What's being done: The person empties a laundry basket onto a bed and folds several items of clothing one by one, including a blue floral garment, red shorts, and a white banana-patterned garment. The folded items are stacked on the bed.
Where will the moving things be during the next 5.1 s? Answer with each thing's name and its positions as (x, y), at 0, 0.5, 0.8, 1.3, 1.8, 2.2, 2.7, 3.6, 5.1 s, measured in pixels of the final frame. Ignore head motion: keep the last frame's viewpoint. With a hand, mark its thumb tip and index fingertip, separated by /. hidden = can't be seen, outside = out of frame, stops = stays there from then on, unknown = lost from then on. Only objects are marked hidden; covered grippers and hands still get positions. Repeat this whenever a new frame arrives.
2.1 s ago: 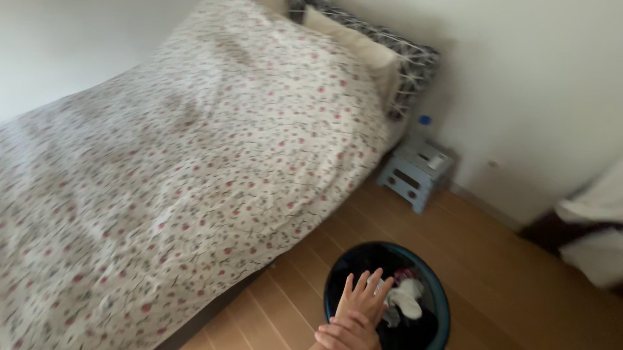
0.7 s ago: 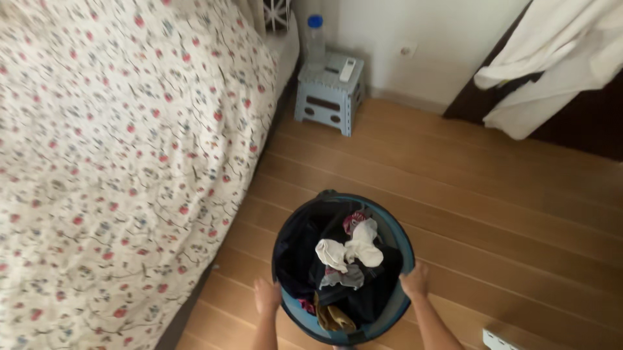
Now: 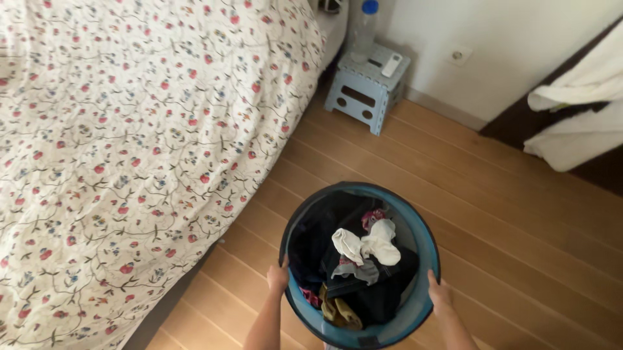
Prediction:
teal mesh laundry basket: (359, 265) (323, 269) (263, 221) (14, 218) (33, 226) (18, 207) outside outside (233, 139)
pile of mixed clothes: (354, 267) (315, 285) (269, 245) (77, 239) (74, 221) (50, 223) (23, 232) outside outside
left hand: (288, 251)/(282, 259) (212, 312)/(221, 314) (111, 290)/(130, 275) (27, 279)/(56, 266) outside/(12, 300) outside outside outside (99, 150)/(142, 140)
right hand: (427, 263)/(427, 275) (429, 244)/(432, 249) unknown

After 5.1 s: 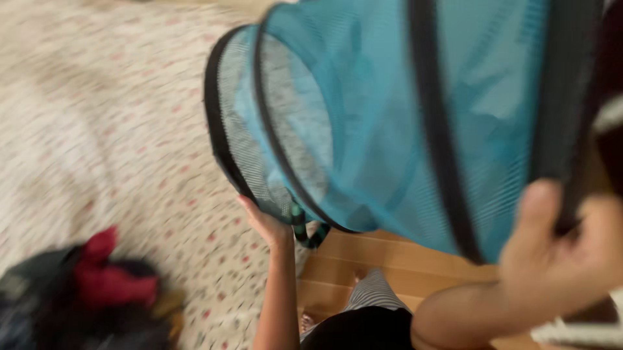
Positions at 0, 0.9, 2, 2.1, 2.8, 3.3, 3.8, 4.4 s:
teal mesh laundry basket: (399, 122) (447, 135) (363, 152) stops
pile of mixed clothes: (88, 301) (88, 301) (88, 301) (88, 301) (88, 301) (88, 301) (88, 301) (20, 349)
blue floral garment: hidden hidden hidden (64, 316) (64, 316) (87, 293) outside (218, 331)
crimson red garment: (109, 275) (109, 275) (109, 275) (109, 275) (109, 275) (109, 275) (109, 275) (0, 268)
left hand: (240, 201)/(252, 186) (436, 198)/(431, 194) (338, 174)/(347, 171) (311, 181)/(319, 177) (104, 333)/(100, 339) (38, 308)/(37, 314) outside (121, 315)/(123, 320)
right hand: (532, 190)/(549, 225) (429, 183)/(427, 186) (336, 177)/(331, 175) (308, 198)/(301, 188) (125, 296)/(116, 292) (96, 288)/(101, 286) (139, 265)/(153, 250) (20, 282)/(4, 264)

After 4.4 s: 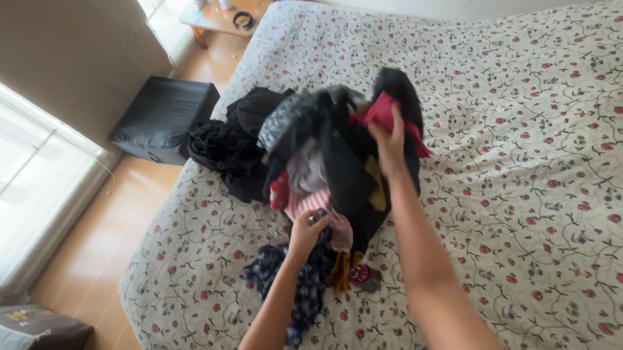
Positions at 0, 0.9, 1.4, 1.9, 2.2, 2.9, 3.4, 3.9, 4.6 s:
pile of mixed clothes: (311, 160) (310, 181) stops
blue floral garment: (297, 282) (301, 288) (339, 310) outside outside outside outside outside outside
crimson red garment: (391, 119) (386, 155) stops
left hand: (328, 216)/(323, 214) (339, 284)/(334, 275) outside outside outside outside outside outside outside
right hand: (373, 127)/(390, 108) (354, 154)/(363, 144) (390, 339)/(396, 322) outside outside outside outside outside outside

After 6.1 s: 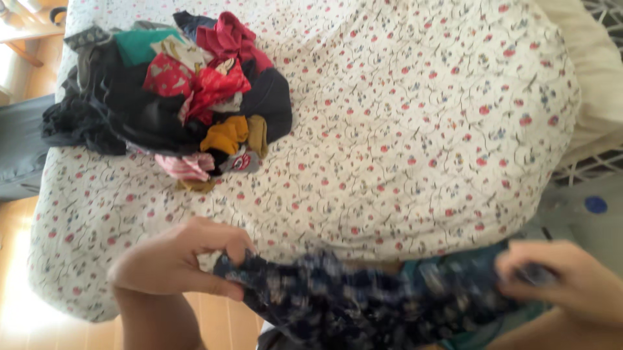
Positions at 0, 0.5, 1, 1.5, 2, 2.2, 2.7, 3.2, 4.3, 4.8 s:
blue floral garment: (375, 301) (349, 165) (337, 170) (325, 172) (324, 174) (327, 172) (316, 181) (364, 139) (319, 197) (318, 201)
left hand: (236, 296)/(224, 268) (298, 88)/(279, 68) (320, 231)/(313, 238) (286, 238)/(285, 244) (282, 189)/(279, 197) (284, 173)/(281, 178) (267, 189)/(269, 195) (239, 135)/(224, 126) (276, 263)/(272, 256) (276, 256)/(268, 254)
right hand: (515, 296)/(517, 276) (395, 96)/(425, 64) (385, 215)/(391, 214) (377, 232)/(379, 236) (367, 176)/(361, 180) (362, 167)/(357, 169) (362, 164)/(359, 167) (482, 131)/(485, 134) (386, 235)/(391, 236) (379, 223)/(381, 221)

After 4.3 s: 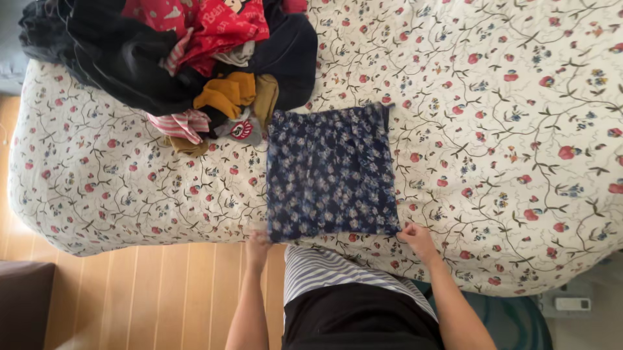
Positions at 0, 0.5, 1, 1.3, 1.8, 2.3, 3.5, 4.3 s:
blue floral garment: (331, 175) (329, 181) (332, 199) (330, 183) (330, 180) (333, 198) (329, 186) (328, 182)
left hand: (272, 238)/(269, 230) (273, 231)/(265, 227) (284, 260)/(285, 254) (283, 212)/(280, 218) (257, 230)/(258, 234) (278, 211)/(268, 205) (277, 162)/(272, 161) (288, 216)/(285, 212)
right hand: (397, 232)/(403, 234) (393, 218)/(396, 215) (389, 254)/(396, 249) (391, 199)/(390, 201) (413, 215)/(410, 214) (388, 201)/(398, 194) (372, 153)/(373, 147) (360, 181)/(372, 166)

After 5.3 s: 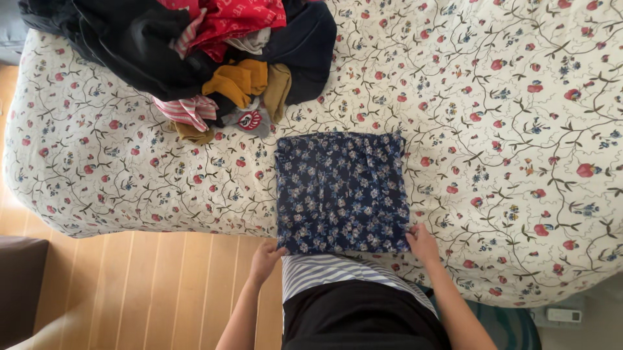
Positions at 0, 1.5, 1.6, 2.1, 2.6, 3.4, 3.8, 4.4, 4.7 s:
blue floral garment: (342, 193) (333, 186) (335, 180) (372, 123) outside (333, 189) (335, 167) (323, 157) (322, 160)
left hand: (285, 250)/(279, 253) (281, 212)/(280, 215) (271, 202)/(269, 211) (223, 100)/(228, 91) outside (258, 268)/(261, 264) (256, 158)/(257, 158) (272, 152)/(265, 163) (258, 163)/(260, 166)
right hand: (401, 233)/(411, 227) (395, 204)/(395, 209) (408, 197)/(401, 203) (537, 105)/(534, 93) outside (408, 266)/(415, 269) (418, 154)/(413, 152) (380, 135)/(383, 139) (381, 135)/(387, 138)

